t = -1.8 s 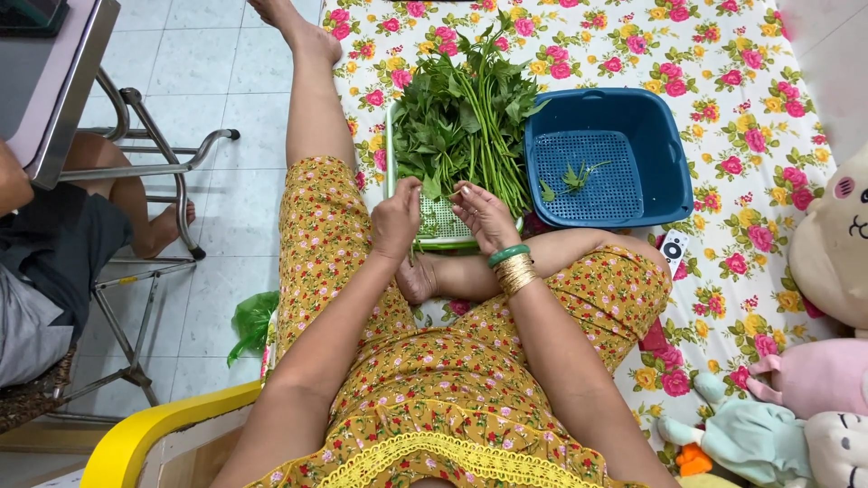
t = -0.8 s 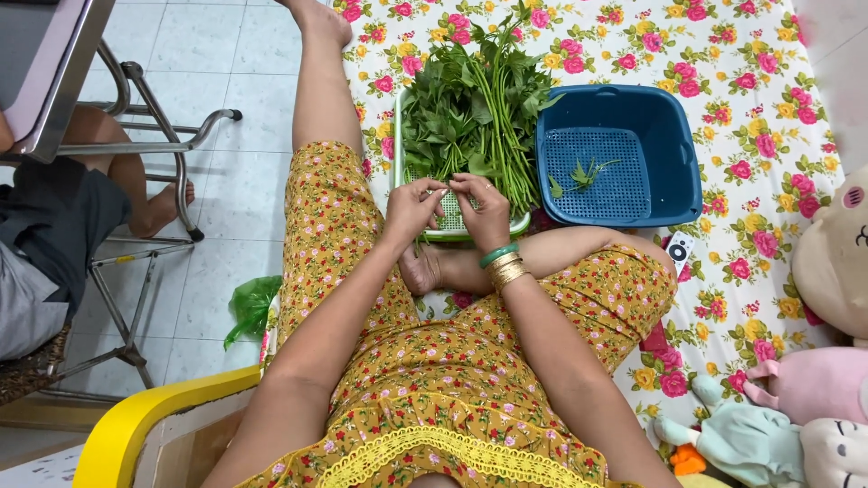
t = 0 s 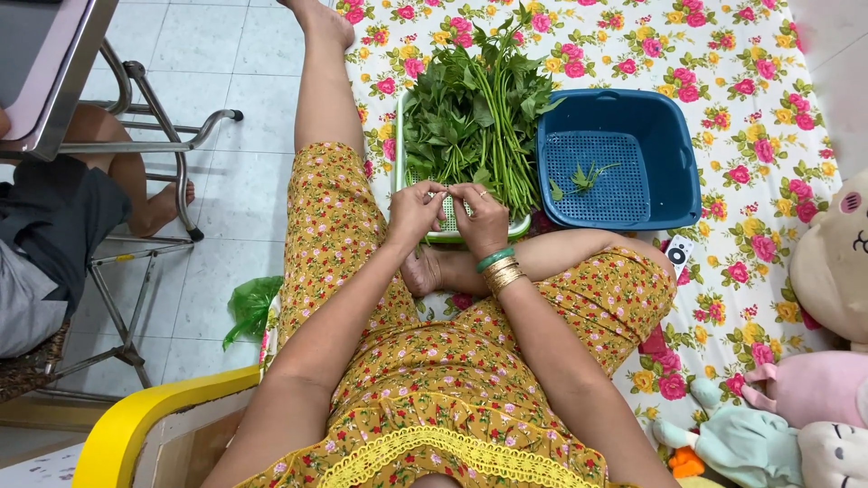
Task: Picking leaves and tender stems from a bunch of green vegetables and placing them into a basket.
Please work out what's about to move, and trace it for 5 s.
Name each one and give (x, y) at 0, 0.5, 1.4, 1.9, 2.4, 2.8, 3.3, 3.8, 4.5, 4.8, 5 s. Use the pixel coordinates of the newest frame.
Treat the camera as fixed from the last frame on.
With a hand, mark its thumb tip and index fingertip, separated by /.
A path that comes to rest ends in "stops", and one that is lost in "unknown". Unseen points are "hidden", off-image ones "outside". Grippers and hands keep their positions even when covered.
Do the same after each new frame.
small green leaf with stalk: (469, 184) (454, 194) (466, 182) (458, 215) (456, 210) (457, 211) (456, 206) (462, 197) (451, 217) (447, 217) (440, 216)
left hand: (441, 196)/(448, 191) (440, 194)/(444, 188) (419, 192)/(423, 189) (431, 191)/(436, 184) (440, 194)/(448, 189) (446, 194)/(449, 188) (449, 197)/(449, 193) (433, 187)/(433, 182) (437, 201)/(432, 197) (425, 200)/(430, 196) (419, 199)/(426, 195)
right hand: (456, 196)/(450, 195) (450, 195)/(450, 181) (489, 175)/(487, 170) (461, 194)/(457, 176) (462, 195)/(464, 168) (457, 195)/(466, 169) (463, 190)/(466, 175) (483, 180)/(481, 172) (480, 181)/(480, 172) (469, 199)/(462, 186) (448, 212)/(442, 208)

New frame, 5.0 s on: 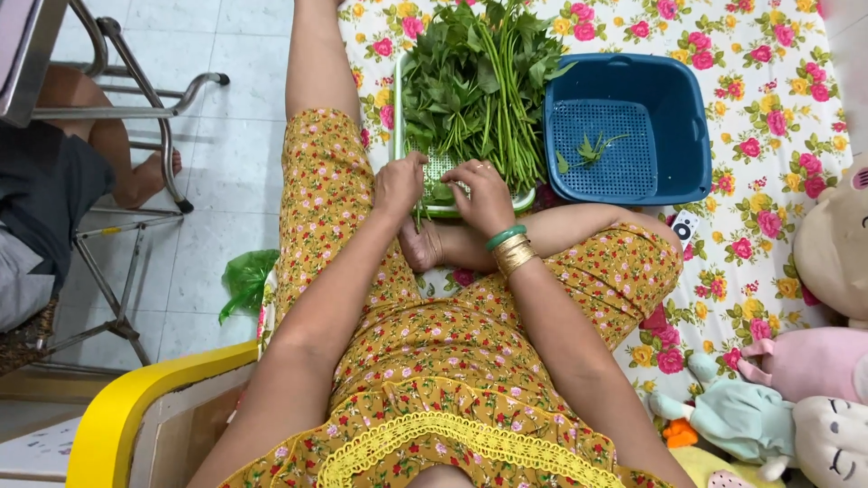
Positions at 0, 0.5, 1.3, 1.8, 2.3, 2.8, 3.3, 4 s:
small green leaf with stalk: (441, 190) (440, 199) (448, 174) (454, 187) (471, 171) (458, 198) (442, 208) (599, 144)
left hand: (419, 172)/(426, 168) (423, 163)/(417, 158) (439, 174)/(444, 170) (445, 168)/(446, 167) (441, 169)/(440, 163) (446, 164)/(452, 153) (431, 157)/(431, 152) (424, 166)/(433, 152)
right hand: (449, 186)/(443, 182) (432, 207)/(427, 196) (455, 171)/(451, 168) (453, 168)/(461, 152) (479, 150)/(484, 136) (453, 177)/(464, 138) (449, 196)/(473, 135) (643, 150)/(663, 128)

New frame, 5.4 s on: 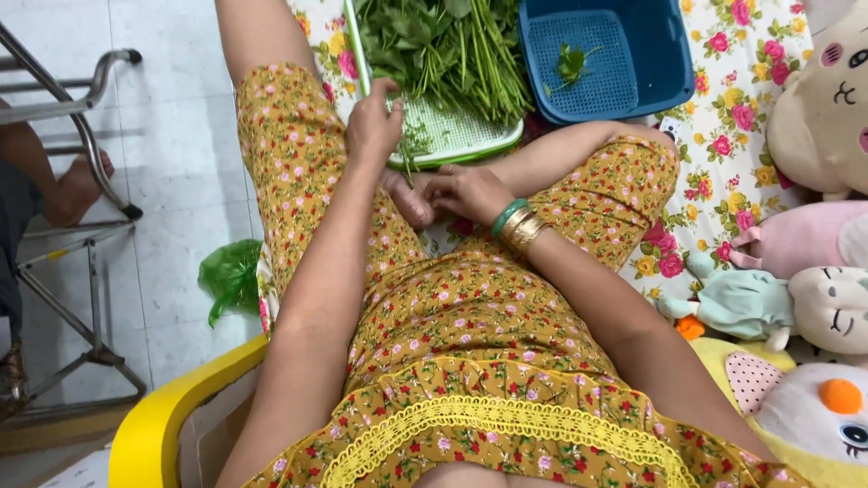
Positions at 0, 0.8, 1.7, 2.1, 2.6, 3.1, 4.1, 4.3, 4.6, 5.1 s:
bunch of thin green stem peelings: (407, 145) (398, 147) (401, 159) (401, 162) (402, 158) stops
broad green leaf with stalk: hidden hidden (458, 24) (460, 67) (466, 72) (468, 73) (438, 92) (437, 92) (436, 80) (460, 63)
left hand: (397, 105)/(394, 88) (373, 94)/(375, 87) (420, 86)/(432, 74) (409, 90)/(413, 84) (414, 88)/(419, 81) (414, 83)/(418, 76) (408, 95)/(415, 87) (409, 94)/(417, 87) (410, 96)/(417, 91) (399, 98)/(406, 92)
right hand: (431, 204)/(427, 197) (437, 80)/(433, 73) (448, 60)/(444, 61) (426, 81)/(425, 77) (432, 77)/(432, 66) (430, 76)/(430, 66) (425, 77)/(422, 74) (419, 83)/(418, 74) (434, 72)/(433, 64) (490, 46)/(485, 43)

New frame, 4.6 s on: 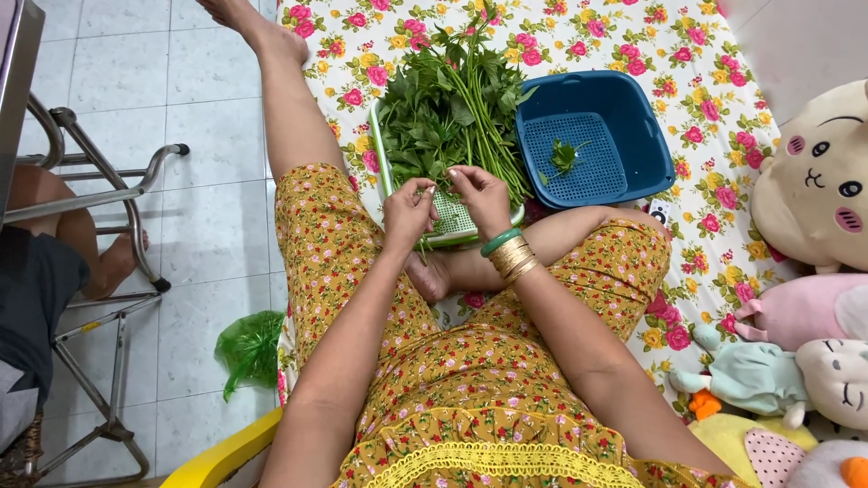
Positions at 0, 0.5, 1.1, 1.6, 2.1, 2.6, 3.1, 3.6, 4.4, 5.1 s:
broad green leaf with stalk: (453, 179) (473, 166) (456, 199) (450, 218) (445, 215) (448, 208) (455, 198) (466, 183) (458, 213) (443, 218)
left hand: (430, 192)/(437, 187) (420, 193)/(426, 187) (423, 203)/(427, 194) (447, 195)/(446, 190) (434, 187)/(435, 181) (441, 191)/(441, 184) (448, 195)/(450, 188) (448, 200)/(448, 196) (431, 194)/(435, 184) (440, 197)/(440, 189)
right hand: (451, 173)/(450, 167) (498, 153)/(493, 150) (462, 188)/(458, 154) (457, 195)/(451, 158) (440, 195)/(441, 184) (443, 185)/(448, 174) (451, 171)/(455, 168) (490, 158)/(491, 157) (457, 195)/(454, 162) (448, 195)/(453, 170)

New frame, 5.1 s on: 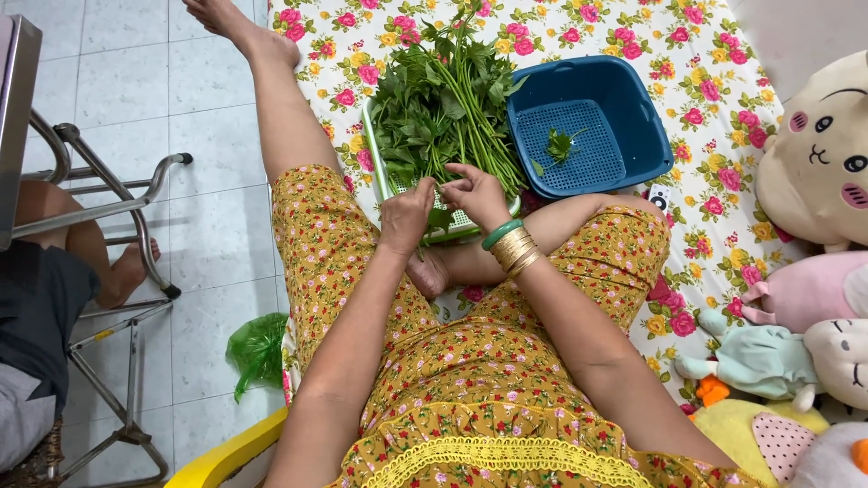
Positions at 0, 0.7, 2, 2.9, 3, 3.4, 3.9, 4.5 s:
broad green leaf with stalk: (439, 214) (439, 214) (488, 190) (480, 223) (481, 223) (458, 221) (492, 172) hidden
left hand: (435, 193)/(435, 185) (439, 198)/(436, 194) (428, 201)/(422, 188) (444, 202)/(454, 195) (441, 200)/(450, 194) (438, 195)/(441, 190) (422, 201)/(432, 191) (420, 207)/(421, 200)
right hand: (443, 191)/(447, 165) (440, 188)/(440, 175) (495, 157)/(494, 144) (457, 199)/(455, 157) (458, 197)/(455, 161) (451, 204)/(446, 177) (493, 154)/(498, 131) (539, 144)/(559, 120)

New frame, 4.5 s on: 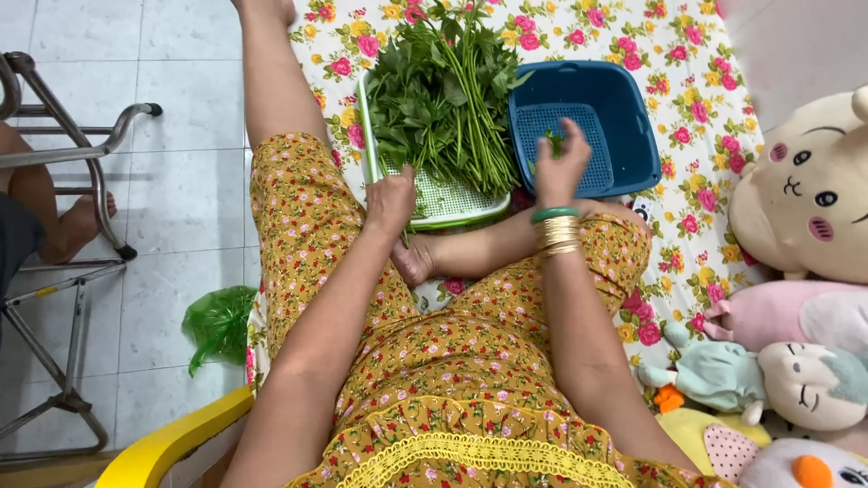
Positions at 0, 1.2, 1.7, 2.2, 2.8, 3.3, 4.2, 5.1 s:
bunch of thin green stem peelings: (406, 233) (407, 228) (421, 226) (423, 226) (415, 226) (414, 217) (412, 228) (407, 225)
dark green leaf with long stalk: hidden (441, 105) (477, 115) (479, 114) (474, 129) (430, 152) (433, 164) (485, 139)
left hand: (410, 192)/(412, 185) (408, 185)/(408, 159) (433, 154)/(440, 139) (439, 161)/(439, 161) (426, 167)/(430, 160) (423, 162)/(425, 154) (429, 168)/(428, 161) (409, 177)/(408, 172)
right hand: (539, 142)/(562, 121) (444, 131)/(449, 130) (469, 126)/(468, 120) (475, 127)/(478, 128) (467, 135)/(471, 124) (442, 154)/(435, 152) (438, 158)/(432, 158) (530, 118)/(524, 112)

